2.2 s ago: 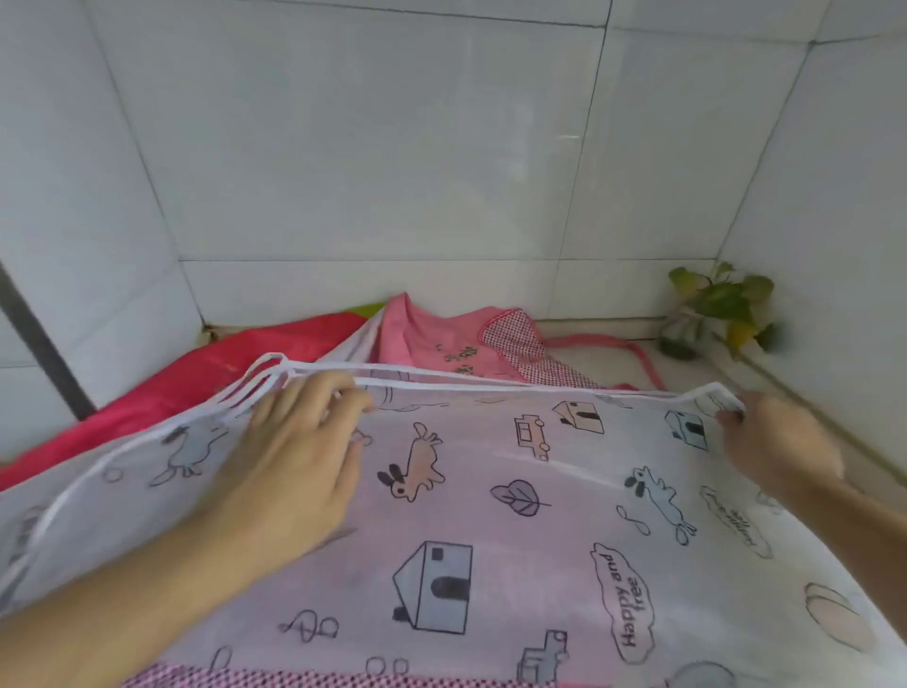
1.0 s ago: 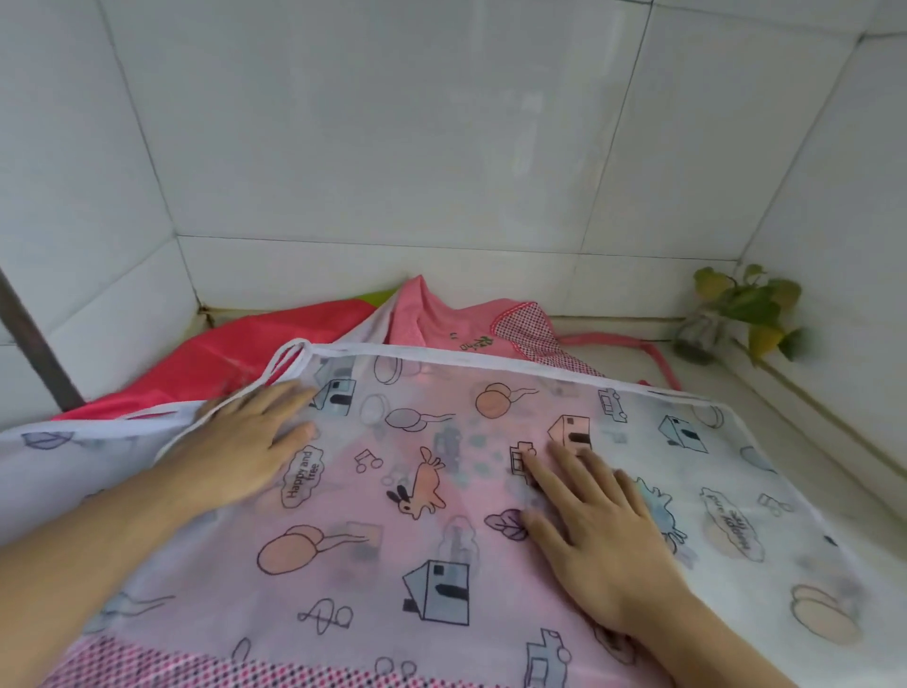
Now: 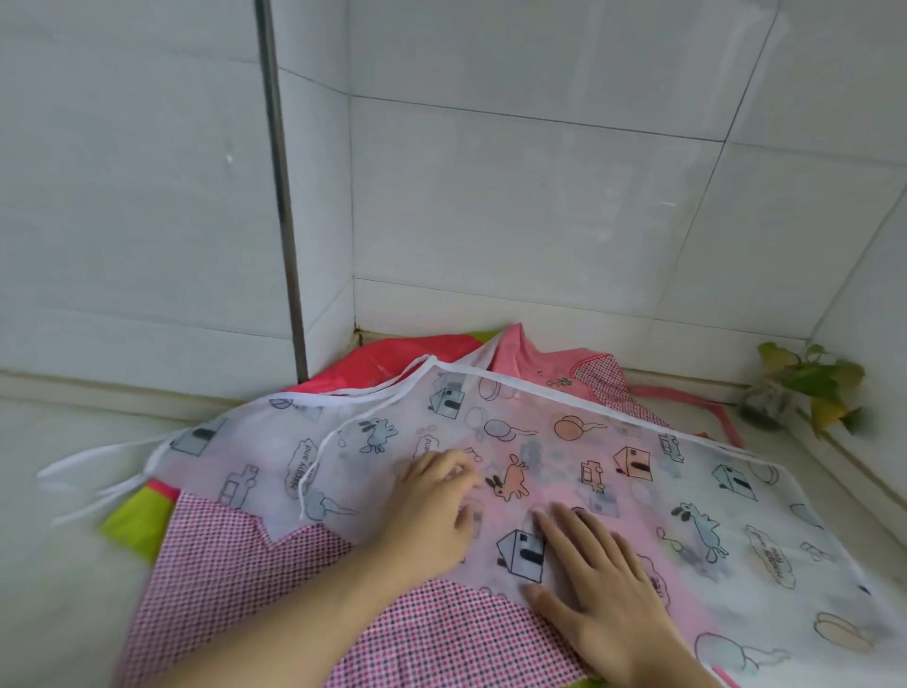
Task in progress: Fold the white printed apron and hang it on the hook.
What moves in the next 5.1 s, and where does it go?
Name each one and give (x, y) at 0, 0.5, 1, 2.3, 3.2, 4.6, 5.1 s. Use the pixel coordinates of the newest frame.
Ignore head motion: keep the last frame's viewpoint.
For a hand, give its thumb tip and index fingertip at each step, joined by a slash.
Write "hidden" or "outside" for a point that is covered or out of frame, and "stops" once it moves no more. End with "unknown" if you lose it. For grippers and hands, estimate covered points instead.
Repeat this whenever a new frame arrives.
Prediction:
white printed apron: (496, 489) (486, 500) (487, 551) (505, 577) (512, 592) (482, 626) (474, 578)
left hand: (473, 507)/(483, 478) (398, 543)/(425, 497) (142, 614)/(227, 560) (441, 555)/(435, 493) outside/(572, 640) (317, 548)/(268, 535) (395, 501)/(401, 471)
right hand: (523, 583)/(539, 502) (553, 622)/(520, 601) outside (566, 638)/(573, 625) (707, 615)/(698, 548) outside (778, 558)/(808, 567)

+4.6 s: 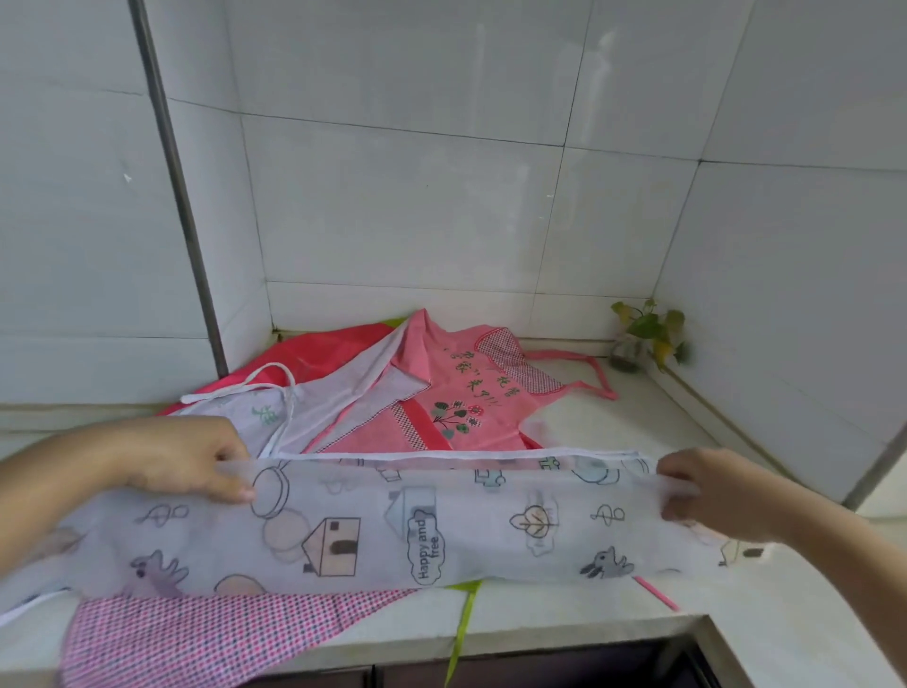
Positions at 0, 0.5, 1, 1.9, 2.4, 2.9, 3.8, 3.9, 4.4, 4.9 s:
white printed apron: (390, 525) (393, 509) (384, 511) (361, 507) (357, 516) (361, 515) (347, 505) (342, 508) (356, 504) (375, 518)
left hand: (252, 496)/(207, 489) (320, 460)/(324, 436) (371, 495)/(381, 464) (277, 507)/(281, 473) (286, 439)/(279, 433) (287, 427)/(281, 432) (293, 360)/(298, 384) (307, 430)/(305, 462) (382, 485)/(392, 472) (394, 510)/(396, 456)
right hand: (673, 517)/(692, 509) (617, 454)/(634, 456) (496, 484)/(488, 453) (411, 470)/(402, 431) (408, 481)/(403, 440) (409, 482)/(407, 442) (410, 485)/(410, 445) (411, 485)/(412, 445) (404, 484)/(406, 442) (565, 477)/(560, 452)

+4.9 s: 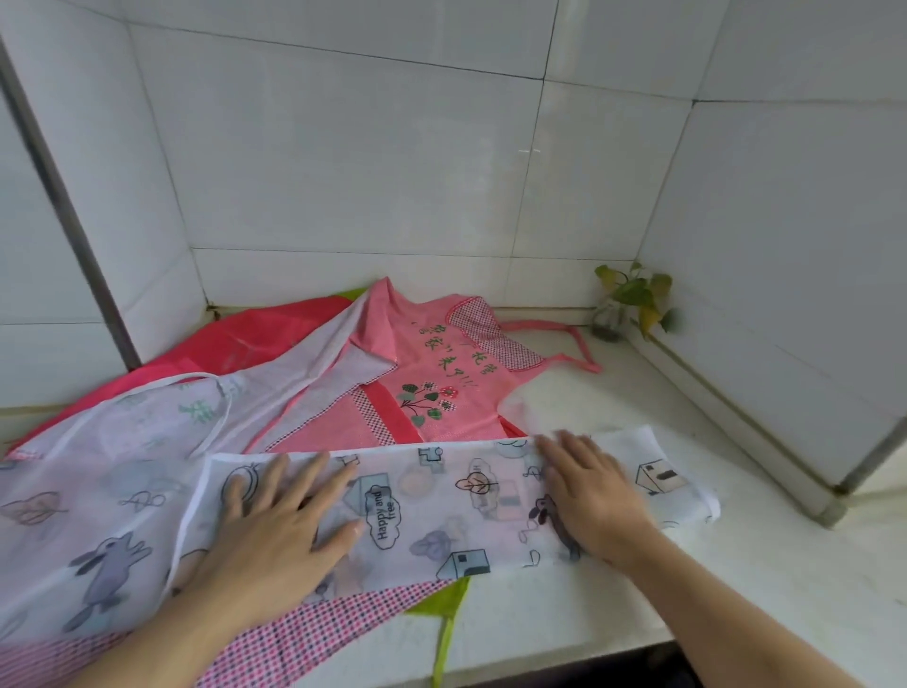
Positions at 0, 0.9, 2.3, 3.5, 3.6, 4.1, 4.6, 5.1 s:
white printed apron: (333, 532) (338, 511) (370, 535) (379, 540) (381, 536) (375, 532) (371, 536) (363, 548)
left hand: (354, 522)/(355, 458) (296, 544)/(314, 534) (219, 509)/(204, 510) outside outside outside outside outside
right hand: (553, 468)/(545, 437) (457, 520)/(467, 524) (487, 496)/(486, 501) (483, 500)/(481, 503) (487, 499)/(482, 501) (499, 492)/(485, 494) (486, 496)/(496, 500) (284, 514)/(309, 535)

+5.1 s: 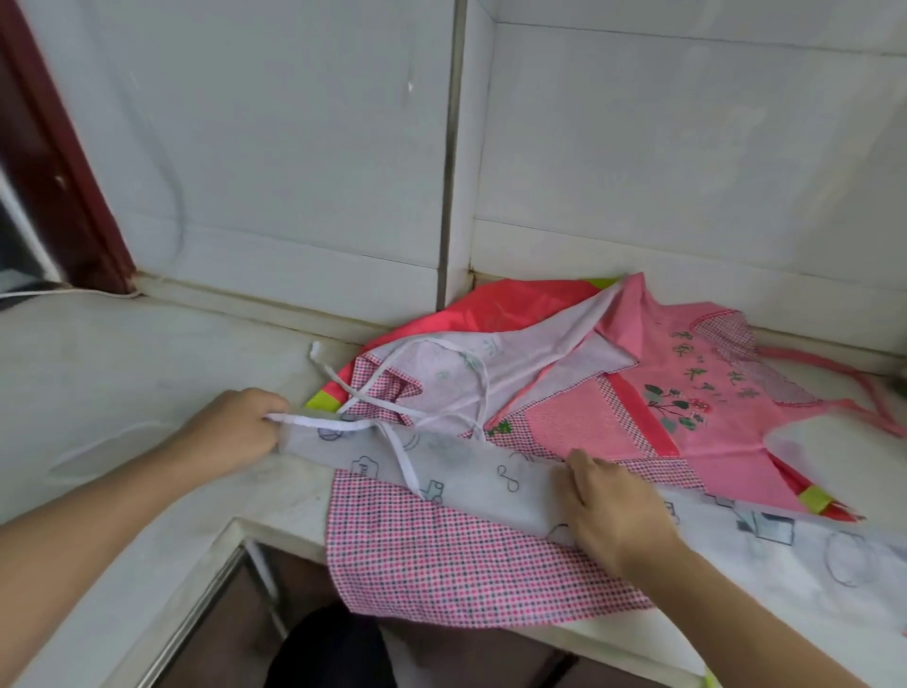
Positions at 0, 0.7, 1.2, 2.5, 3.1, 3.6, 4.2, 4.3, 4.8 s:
white printed apron: (638, 525) (593, 509) (594, 512) (610, 507) (618, 511) (628, 513) (633, 518) (630, 520) (629, 525)
left hand: (263, 432)/(261, 436) (220, 417)/(213, 425) (155, 374)/(183, 321) (610, 478)/(614, 471) (621, 504)/(617, 495) (621, 504)/(617, 495) (687, 537)/(742, 500) (736, 559)/(758, 526) (715, 566)/(718, 528)
right hand: (561, 466)/(579, 494) (558, 470)/(575, 492) (552, 470)/(571, 490) (661, 480)/(685, 499) (807, 528)/(777, 481) outside outside outside outside

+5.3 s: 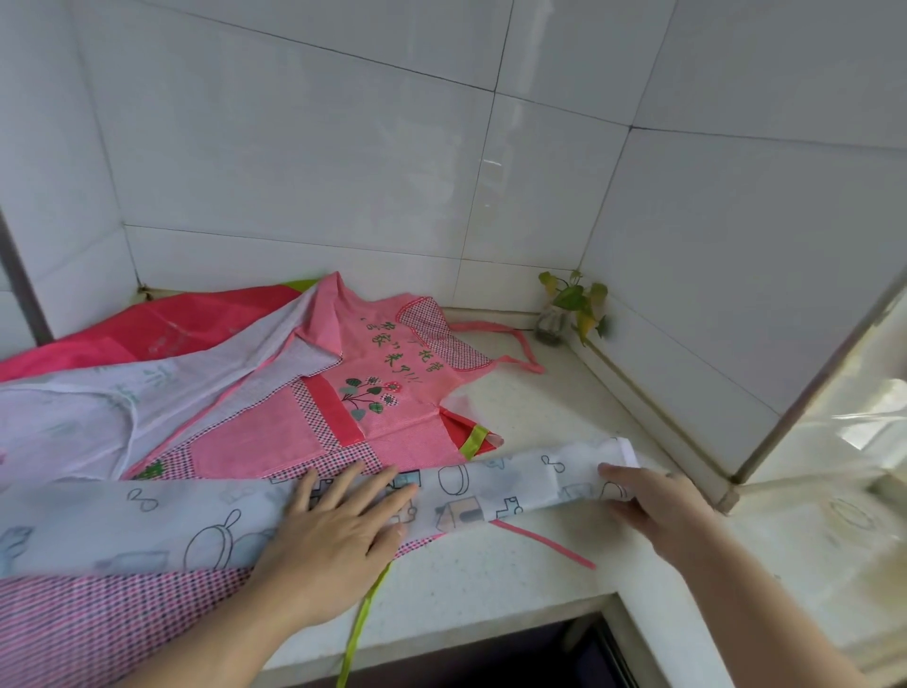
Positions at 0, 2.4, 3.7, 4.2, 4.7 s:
white printed apron: (312, 519) (200, 489) (204, 478) (219, 474) (167, 478)
left hand: (399, 515)/(416, 469) (360, 502)/(362, 485) (233, 474)/(227, 464) (218, 468)/(219, 470) (202, 480)/(207, 473)
right hand: (598, 477)/(616, 490) (392, 533)/(382, 474) (288, 547)/(261, 488) (284, 558)/(271, 518) (236, 501)/(224, 457)

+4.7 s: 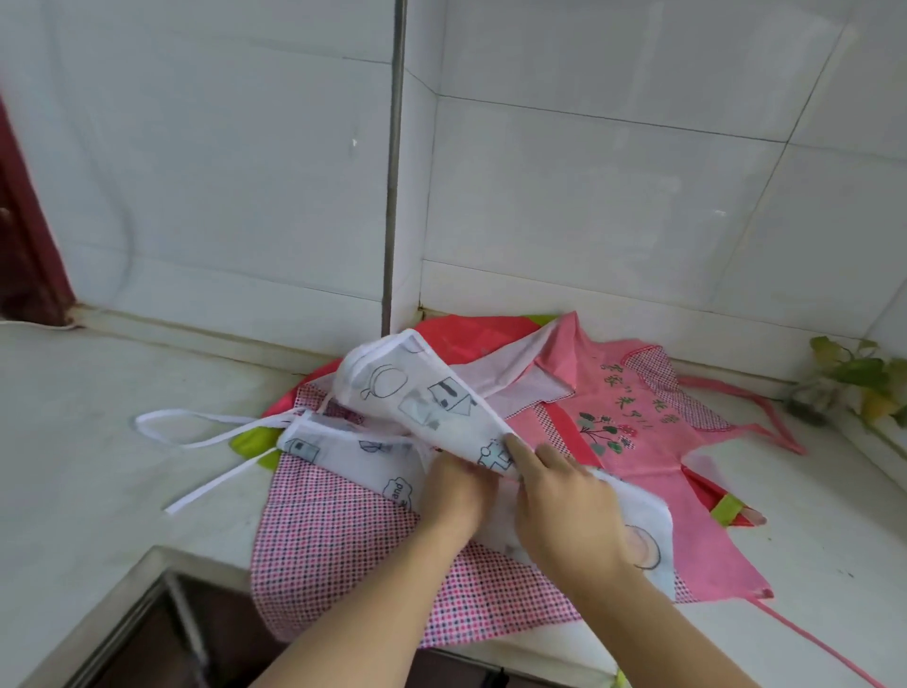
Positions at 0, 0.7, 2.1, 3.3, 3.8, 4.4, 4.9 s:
white printed apron: (468, 461) (453, 486) (478, 505) (460, 494) (451, 494) (472, 505) (475, 498)
left hand: (485, 470)/(485, 465) (447, 402)/(426, 425) (361, 436)/(359, 443) (508, 508)/(501, 473) (504, 506)/(501, 475) (507, 496)/(498, 475) (536, 550)/(527, 482)
right hand: (527, 496)/(514, 456) (488, 540)/(462, 479) (607, 536)/(636, 545) (578, 512)/(582, 521) (540, 448)/(530, 453) (534, 631)/(488, 623) (632, 584)/(649, 590)

